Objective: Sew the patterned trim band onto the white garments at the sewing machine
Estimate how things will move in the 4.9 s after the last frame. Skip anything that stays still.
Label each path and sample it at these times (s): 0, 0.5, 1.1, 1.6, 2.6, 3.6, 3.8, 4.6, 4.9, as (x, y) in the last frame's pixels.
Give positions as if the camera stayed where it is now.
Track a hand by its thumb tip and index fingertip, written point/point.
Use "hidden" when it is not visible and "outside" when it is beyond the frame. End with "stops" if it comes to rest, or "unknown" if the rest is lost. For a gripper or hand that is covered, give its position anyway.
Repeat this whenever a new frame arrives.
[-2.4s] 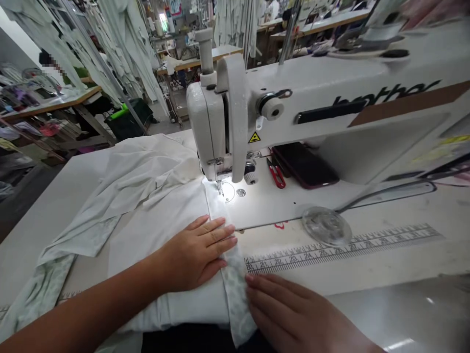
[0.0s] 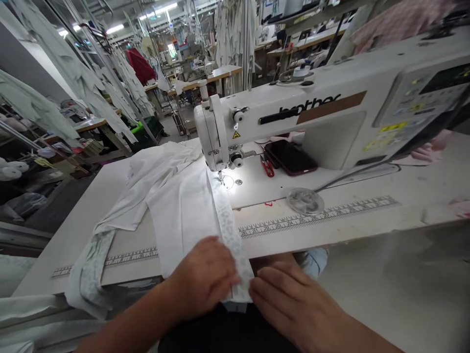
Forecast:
white garment with patterned trim: (176, 201) (174, 201) (174, 199) (166, 187) (164, 176) (160, 179) (161, 178) (149, 205) (137, 224)
left hand: (233, 274)/(234, 263) (196, 225)/(197, 211) (237, 235)/(241, 224) (227, 208)/(235, 204) (218, 185)/(221, 185) (217, 182)/(219, 185) (217, 183)/(219, 186) (165, 285)/(177, 272) outside/(22, 308)
right hand: (268, 313)/(245, 300) (249, 295)/(239, 299) (256, 277)/(249, 287) (244, 245)/(236, 243) (233, 201)/(224, 196) (231, 198)/(223, 198) (229, 197)/(223, 199) (209, 233)/(189, 224) (187, 237)/(181, 238)

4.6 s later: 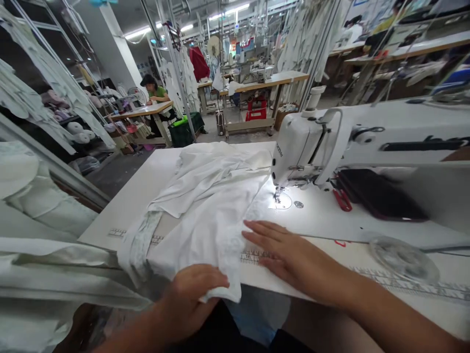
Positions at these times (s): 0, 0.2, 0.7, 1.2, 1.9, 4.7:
white garment with patterned trim: (206, 201) (193, 221) (184, 214) (185, 212) (175, 231) outside
left hand: (216, 291)/(230, 283) (86, 276)/(106, 262) (21, 314)/(57, 284) (11, 331)/(49, 300) (71, 333)/(77, 331) (102, 283)/(59, 241)
right hand: (263, 251)/(242, 234) (239, 247)/(229, 244) (240, 216)/(242, 213) (221, 228)/(218, 217) (135, 335)/(159, 337) (420, 272)/(421, 241)

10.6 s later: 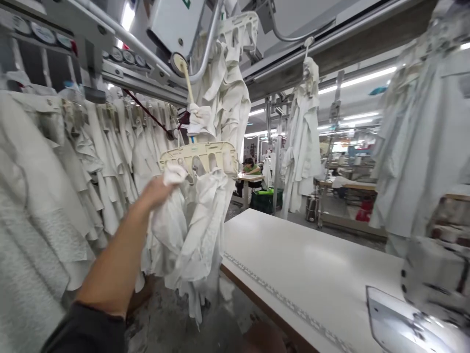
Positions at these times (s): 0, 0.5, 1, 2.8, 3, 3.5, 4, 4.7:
white garment with patterned trim: hidden outside outside outside (339, 345) (347, 332) outside (349, 350)

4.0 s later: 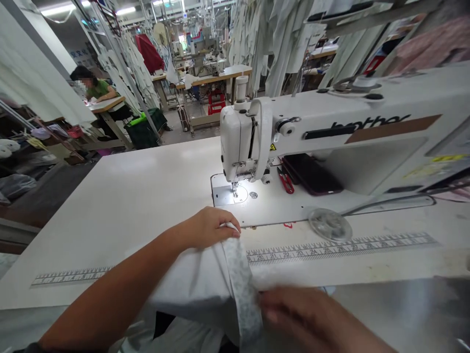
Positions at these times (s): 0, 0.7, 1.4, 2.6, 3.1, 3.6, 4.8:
white garment with patterned trim: (206, 284) (200, 272) (210, 281) (214, 261) (211, 263) (212, 263) (213, 255)
left hand: (239, 233)/(239, 235) (230, 208)/(228, 214) (229, 217)/(237, 216) (229, 201)/(231, 210) (229, 202)/(232, 209) (230, 202)/(233, 210) (230, 191)/(230, 198)
right hand: (258, 293)/(256, 300) (239, 233)/(239, 222) (241, 246)/(234, 223) (241, 228)/(238, 210) (241, 229)/(238, 211) (242, 229)/(238, 211) (239, 225)/(236, 206)

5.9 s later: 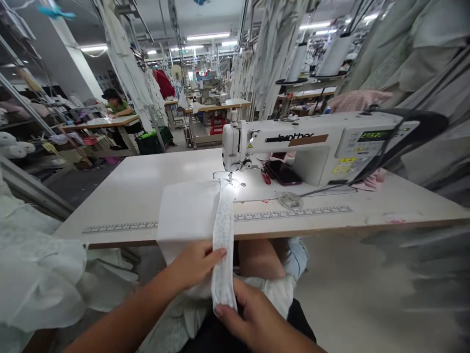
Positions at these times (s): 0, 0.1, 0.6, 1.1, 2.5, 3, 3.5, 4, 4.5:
white garment with patterned trim: (198, 230) (194, 229) (199, 235) (200, 237) (210, 236) (215, 240) (220, 221) (205, 206) (200, 207)
left hand: (224, 246)/(216, 264) (217, 239)/(214, 254) (225, 274)/(216, 257) (233, 289)/(224, 265) (215, 191)/(215, 191) (228, 194)/(227, 194) (225, 184)/(226, 182) (246, 228)/(250, 211) (241, 232)/(246, 217)
right hand: (220, 308)/(216, 302) (219, 319)/(210, 314) (228, 262)/(221, 268) unknown

